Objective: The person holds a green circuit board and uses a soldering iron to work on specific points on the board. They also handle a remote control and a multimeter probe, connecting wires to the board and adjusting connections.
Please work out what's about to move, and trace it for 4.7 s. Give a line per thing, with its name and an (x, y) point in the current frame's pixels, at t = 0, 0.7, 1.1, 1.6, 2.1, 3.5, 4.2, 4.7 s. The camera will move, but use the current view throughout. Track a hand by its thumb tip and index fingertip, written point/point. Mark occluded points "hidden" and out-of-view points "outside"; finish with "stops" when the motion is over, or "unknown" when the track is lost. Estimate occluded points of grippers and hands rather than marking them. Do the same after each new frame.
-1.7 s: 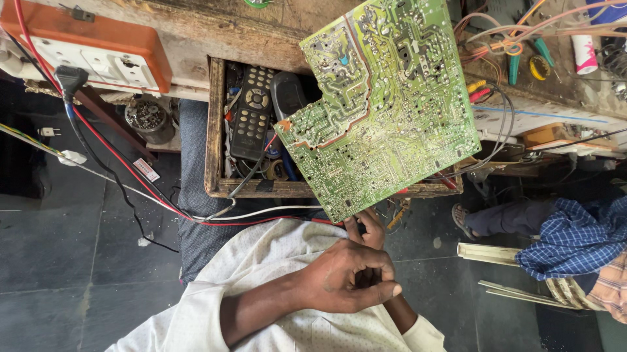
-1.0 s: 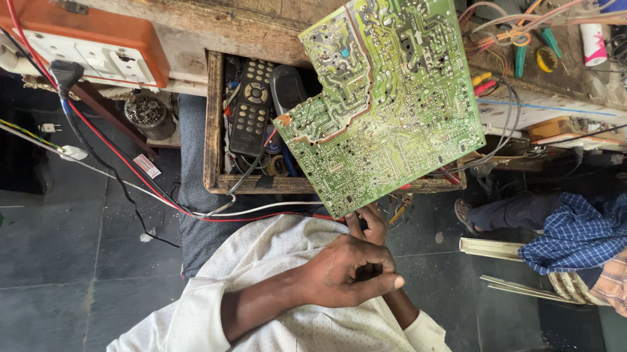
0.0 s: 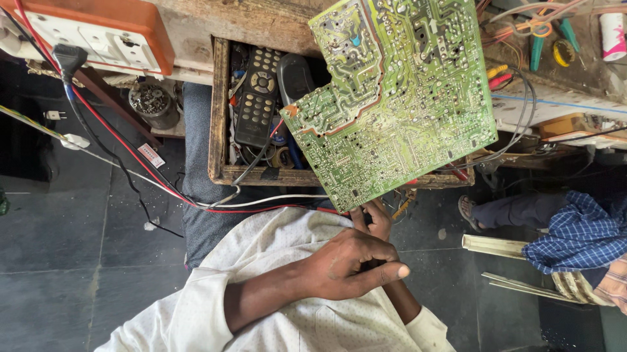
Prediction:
black power plug with cord: (70, 58) (70, 58) (70, 58) (70, 58) (70, 58) (63, 73) (69, 74) (85, 183)
left hand: (402, 276)/(388, 278) (402, 274)/(388, 277) (402, 274)/(387, 278) (400, 275)/(385, 277) (398, 276)/(388, 274) (63, 78)/(88, 115) (62, 80)/(84, 112) (124, 188)/(118, 203)

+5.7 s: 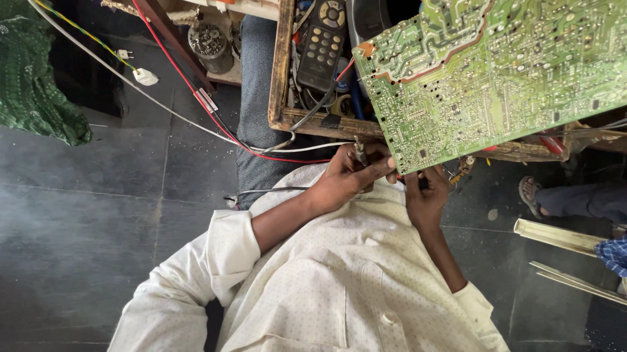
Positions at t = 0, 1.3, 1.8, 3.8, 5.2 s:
black power plug with cord: (360, 154) (357, 155) (356, 154) (340, 157) (347, 153)
black-handled soldering iron: hidden hidden hidden outside (482, 191)
left hand: (393, 164)/(399, 169) (387, 163)/(394, 162) (386, 162)/(394, 161) (379, 160)/(385, 153) (380, 162)/(390, 151)
right hand: (409, 168)/(407, 169) (405, 166)/(402, 164) (406, 164)/(405, 166) outside (522, 207)/(520, 205)

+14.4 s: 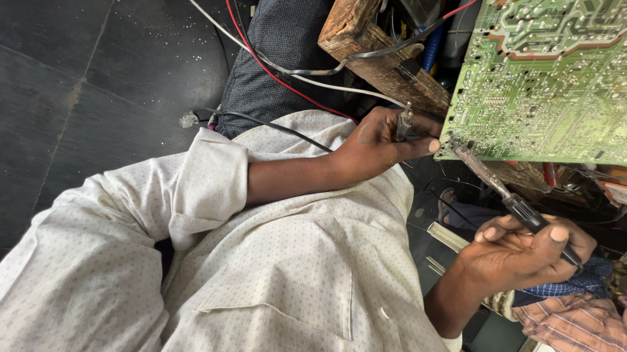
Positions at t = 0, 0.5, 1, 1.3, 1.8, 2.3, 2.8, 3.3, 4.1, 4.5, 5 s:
black power plug with cord: (405, 123) (404, 124) (402, 123) (402, 123) (402, 123) (401, 123) (401, 124) (401, 125) (390, 128) stops
black-handled soldering iron: (517, 205) (518, 206) (522, 207) (516, 205) (517, 207) (515, 206) (513, 206) (520, 212) (534, 219) (534, 217) (539, 194)
left hand: (435, 145)/(445, 135) (435, 147)/(444, 137) (434, 145)/(443, 134) (434, 145)/(442, 133) (434, 145)/(442, 133) (434, 145)/(443, 134) (433, 146)/(443, 135) (433, 147)/(442, 135) (426, 148)/(426, 143) stops
right hand: (564, 229)/(544, 227) (566, 229)/(545, 227) (569, 231)/(550, 229) (565, 229)/(545, 228) (565, 231)/(543, 229) (562, 231)/(541, 228) (560, 231)/(539, 228) (568, 236)/(544, 233) (580, 243)/(554, 240) (582, 240)/(555, 238) (587, 225)/(556, 216)

